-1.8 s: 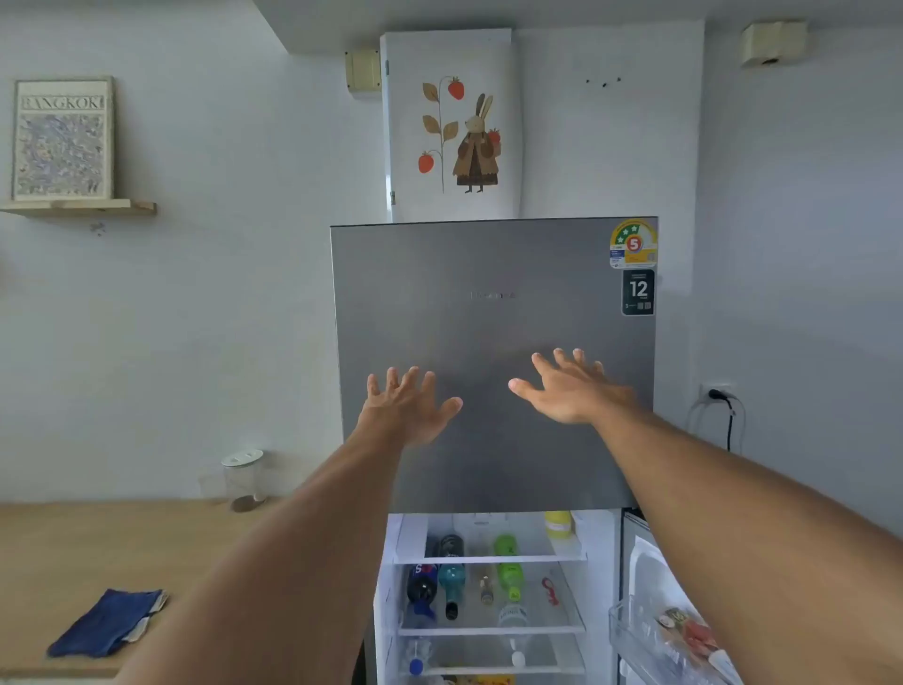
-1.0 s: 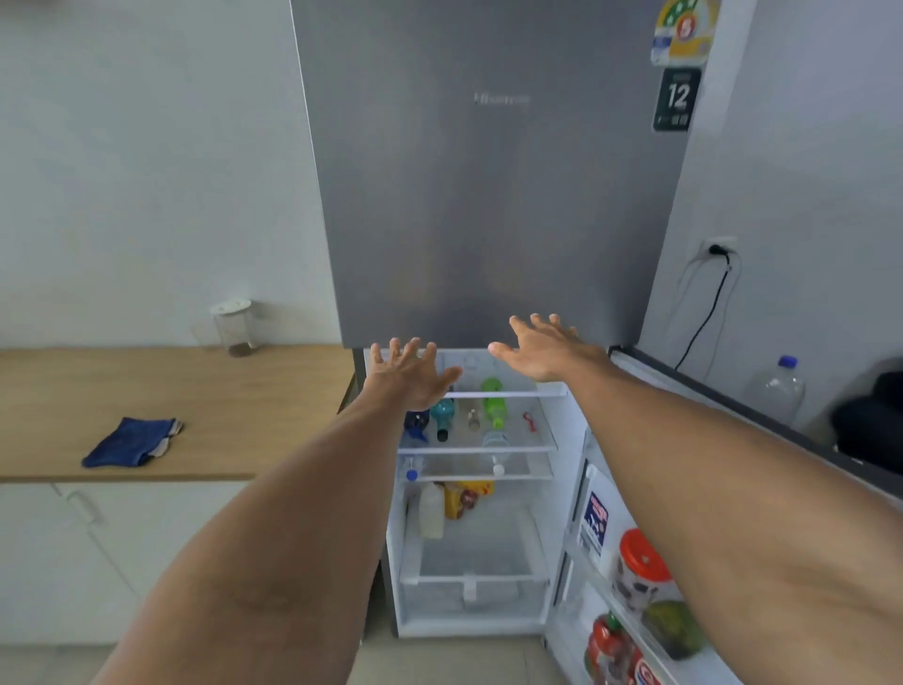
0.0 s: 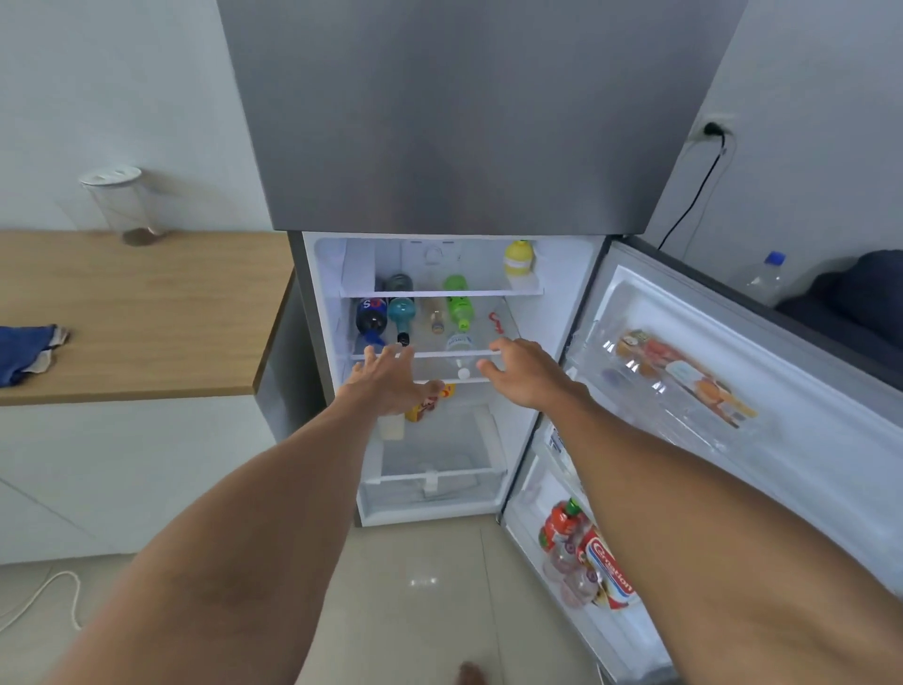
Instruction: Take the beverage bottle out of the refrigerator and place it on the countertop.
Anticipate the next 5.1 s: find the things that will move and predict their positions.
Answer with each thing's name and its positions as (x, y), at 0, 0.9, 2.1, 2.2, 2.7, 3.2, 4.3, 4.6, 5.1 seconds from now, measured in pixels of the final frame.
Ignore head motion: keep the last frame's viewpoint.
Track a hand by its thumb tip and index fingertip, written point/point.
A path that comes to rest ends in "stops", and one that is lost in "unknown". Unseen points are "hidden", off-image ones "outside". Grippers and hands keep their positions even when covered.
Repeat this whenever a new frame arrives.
green tea bottle: (459, 304) (459, 304) (459, 375) (438, 386) (234, 325) (181, 290) (191, 284) stops
nearly empty clear bottle with gray cap: (433, 312) (433, 312) (414, 363) (384, 385) (144, 356) (134, 296) (139, 274) stops
left hand: (442, 385)/(412, 350) (452, 330)/(442, 316) (407, 331)/(390, 327) (385, 339)/(365, 333) (140, 295)/(115, 284) (129, 247)/(113, 239) (125, 284)/(100, 253) (191, 338)/(174, 310) (375, 359)/(366, 338)
right hand: (484, 360)/(496, 348) (460, 331)/(467, 319) (454, 335)/(463, 334) (432, 338)/(442, 337) (203, 270)/(219, 262) (146, 237)/(162, 235) (188, 291)/(199, 290) (263, 335)/(269, 332) (395, 334)/(401, 330)

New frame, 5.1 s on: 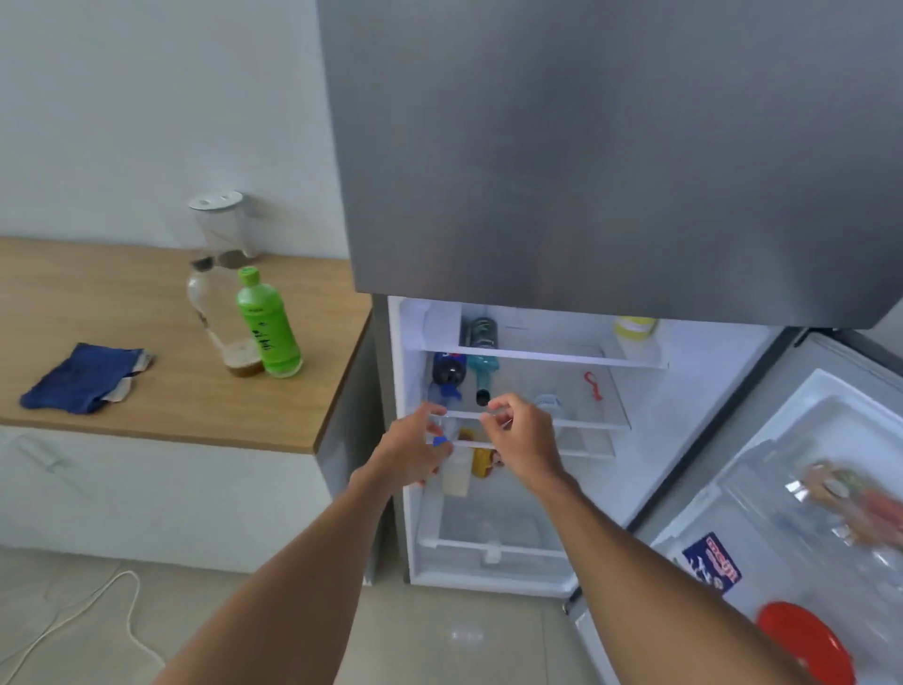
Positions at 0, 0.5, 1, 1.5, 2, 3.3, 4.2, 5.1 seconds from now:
cola bottle with blue cap: (449, 367) (449, 367) (456, 368) (465, 387) (360, 637) (184, 343) (191, 337) (190, 328)
glass bottle of teal drink with black label: (483, 356) (483, 356) (490, 361) (501, 388) (463, 630) (236, 345) (243, 344) (246, 341)
left hand: (454, 445)/(446, 414) (461, 404)/(447, 385) (468, 400)/(457, 390) (477, 403)/(466, 395) (377, 530)/(339, 556) (175, 273)/(164, 290) (180, 281)/(174, 267) (141, 303)/(123, 258)
right hand: (482, 416)/(489, 410) (479, 407)/(484, 392) (484, 406)/(491, 395) (498, 395)/(510, 387) (429, 520)/(450, 509) (179, 273)/(227, 281) (189, 276)/(224, 277) (205, 322)/(234, 283)

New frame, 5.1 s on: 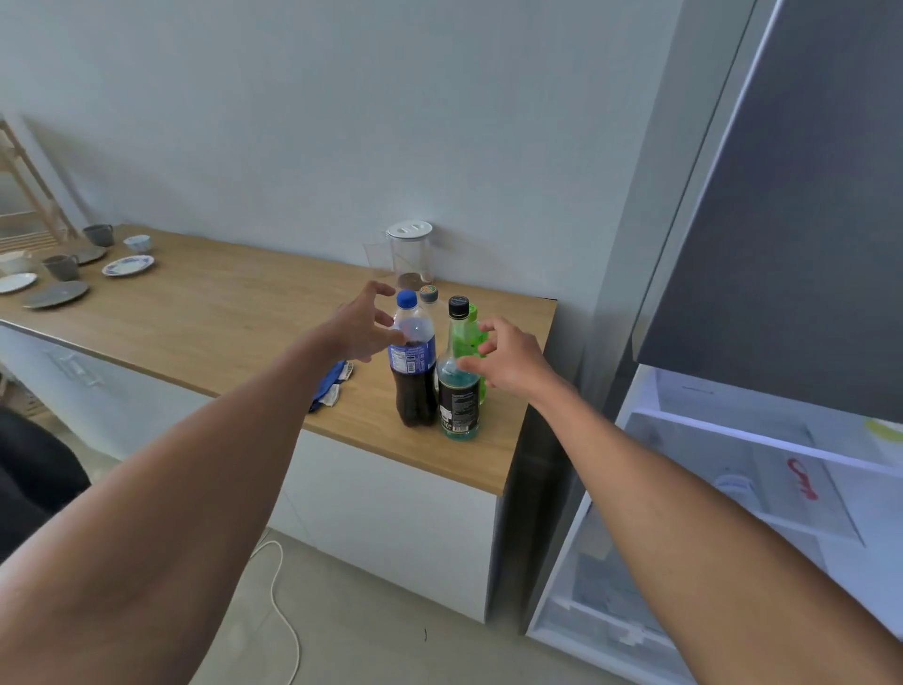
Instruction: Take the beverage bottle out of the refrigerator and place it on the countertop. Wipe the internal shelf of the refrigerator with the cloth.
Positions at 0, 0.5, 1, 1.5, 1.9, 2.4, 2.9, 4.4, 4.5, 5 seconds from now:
blue cloth: (330, 383) (330, 383) (330, 383) (304, 387) (300, 407) (382, 487) (671, 551) (745, 472) (763, 494) (765, 460)
left hand: (407, 337)/(393, 293) (287, 394)/(272, 367) (283, 372)/(274, 353) (284, 380)/(292, 371) (274, 400)/(281, 388) (344, 488)/(349, 461) (652, 554)/(651, 519) (701, 469)/(700, 446) (702, 469)/(700, 446) (709, 475)/(700, 448)
right hand: (457, 362)/(478, 326) (359, 397)/(361, 389) (330, 387)/(336, 379) (325, 376)/(323, 369) (328, 393)/(322, 382) (424, 475)/(414, 448) (735, 556)/(721, 521) (727, 473)/(737, 452) (743, 490)/(759, 470) (745, 459)/(760, 444)

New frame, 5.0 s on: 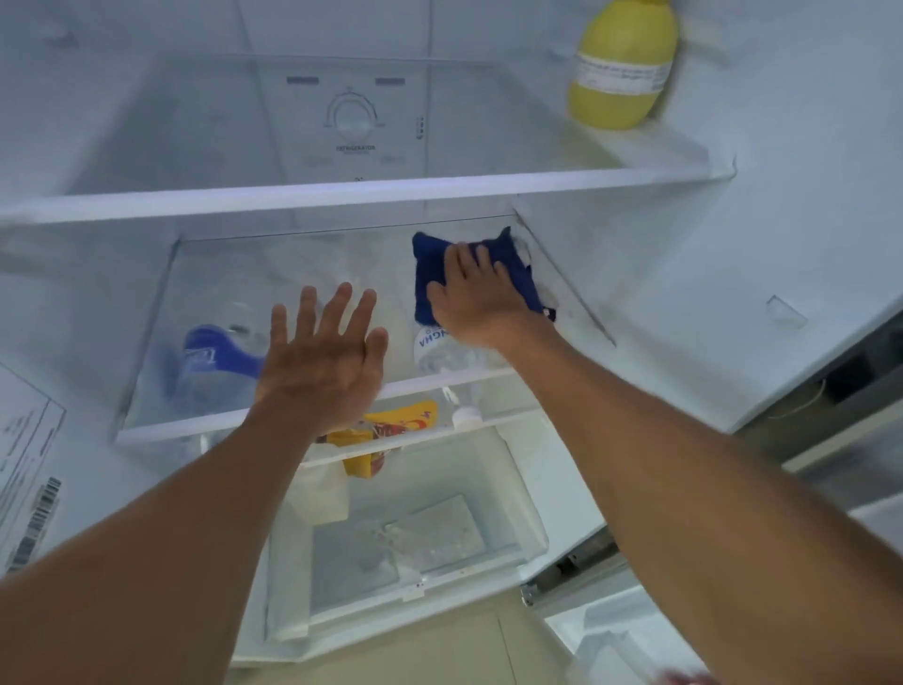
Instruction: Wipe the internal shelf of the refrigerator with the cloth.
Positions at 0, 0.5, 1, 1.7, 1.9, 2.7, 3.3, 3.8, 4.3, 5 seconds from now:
blue cloth: (476, 275) (496, 289) (509, 287) (497, 278) (498, 249) (491, 290) (482, 260) (470, 243) (535, 301) (493, 263)
left hand: (381, 337)/(369, 293) (381, 337)/(362, 289) (389, 339)/(363, 291) (399, 340)/(367, 290) (400, 340)/(369, 289) (397, 342)/(367, 296) (398, 342)/(368, 294) (390, 346)/(366, 300) (393, 349)/(366, 302) (346, 352)/(340, 294)
right hand: (441, 283)/(460, 251) (458, 294)/(481, 259) (474, 294)/(482, 257) (455, 285)/(458, 249) (457, 253)/(464, 221) (449, 297)/(457, 257) (438, 263)/(461, 242) (442, 261)/(441, 236) (489, 310)/(501, 270) (445, 272)/(459, 246)

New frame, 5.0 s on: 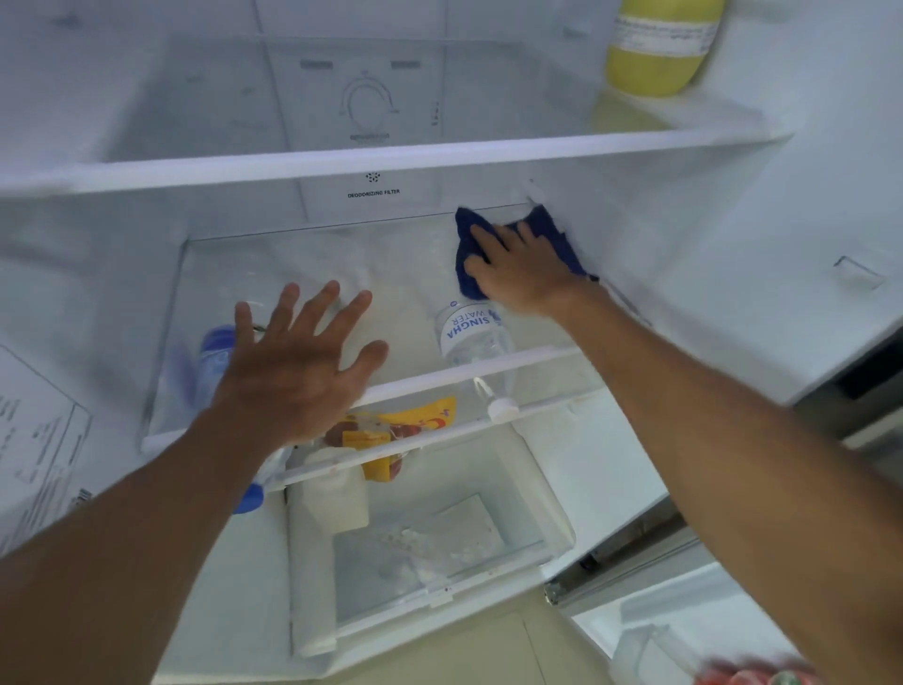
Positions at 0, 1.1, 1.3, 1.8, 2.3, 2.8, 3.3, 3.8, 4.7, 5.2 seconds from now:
blue cloth: (516, 250) (542, 259) (506, 244) (450, 236) (452, 260) (498, 300) (515, 319) (445, 234) (404, 323) (416, 333)
left hand: (381, 343)/(365, 286) (368, 341)/(349, 288) (366, 342)/(345, 287) (300, 353)/(263, 302) (297, 354)/(263, 303) (287, 358)/(279, 320) (305, 354)/(269, 300) (316, 349)/(270, 296) (368, 328)/(341, 346) (349, 310)/(313, 275)
right hand: (470, 260)/(478, 235) (493, 262)/(512, 231) (451, 254)/(464, 225) (399, 244)/(415, 218) (396, 264)/(417, 233) (444, 314)/(447, 267) (467, 334)/(467, 289) (391, 243)/(405, 216) (440, 296)/(443, 256) (451, 300)/(431, 269)

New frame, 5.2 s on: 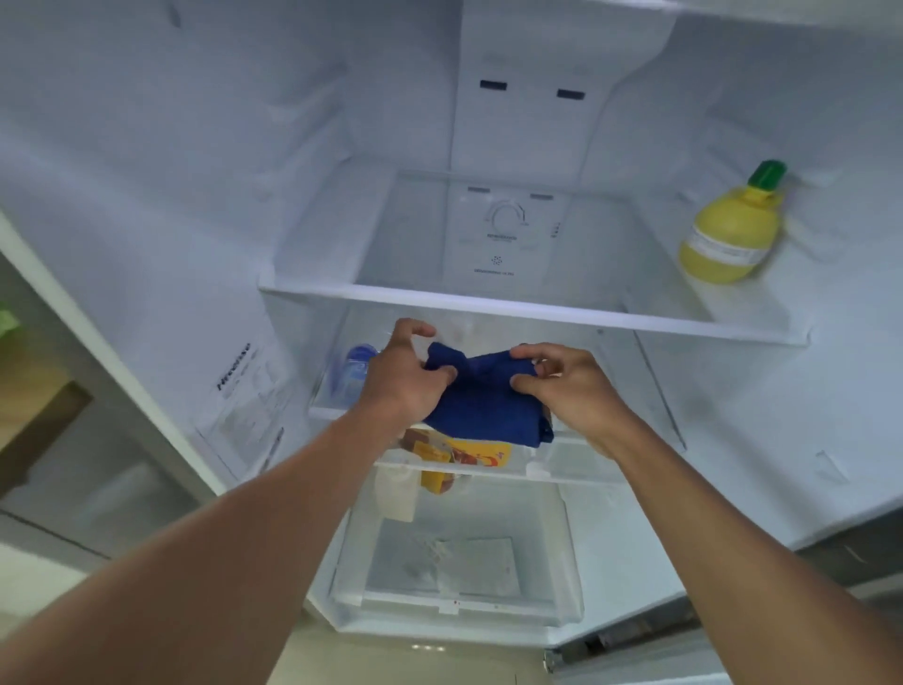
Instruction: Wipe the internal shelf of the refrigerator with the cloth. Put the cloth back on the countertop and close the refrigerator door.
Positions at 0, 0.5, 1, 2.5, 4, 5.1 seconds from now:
blue cloth: (487, 395) (327, 539) hidden outside hidden hidden
lower refrigerator door: (847, 614) (847, 614) (847, 614) (847, 614) (847, 614) outside
left hand: (448, 367)/(433, 338) (223, 515)/(238, 459) unknown
right hand: (517, 380)/(511, 354) (420, 506)/(402, 450) unknown

